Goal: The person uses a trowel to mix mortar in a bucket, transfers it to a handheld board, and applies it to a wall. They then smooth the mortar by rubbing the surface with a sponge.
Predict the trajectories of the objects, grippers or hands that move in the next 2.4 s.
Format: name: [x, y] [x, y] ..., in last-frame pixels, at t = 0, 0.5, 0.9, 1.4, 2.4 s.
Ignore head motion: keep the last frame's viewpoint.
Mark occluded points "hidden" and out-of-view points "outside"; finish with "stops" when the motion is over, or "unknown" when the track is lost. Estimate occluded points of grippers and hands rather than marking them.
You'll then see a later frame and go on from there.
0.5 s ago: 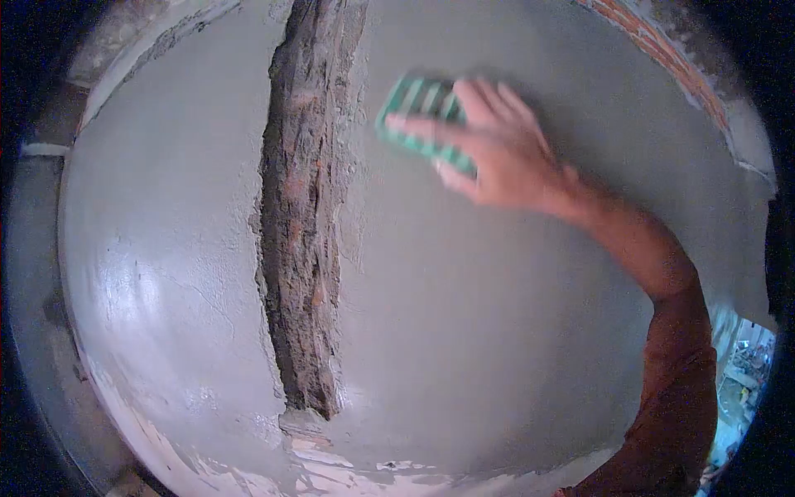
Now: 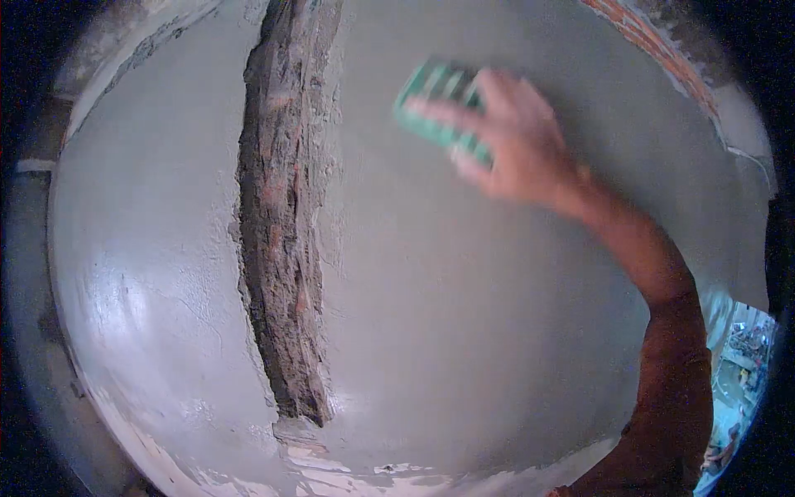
green sponge float: hidden hidden [423, 240] [422, 206] [470, 107]

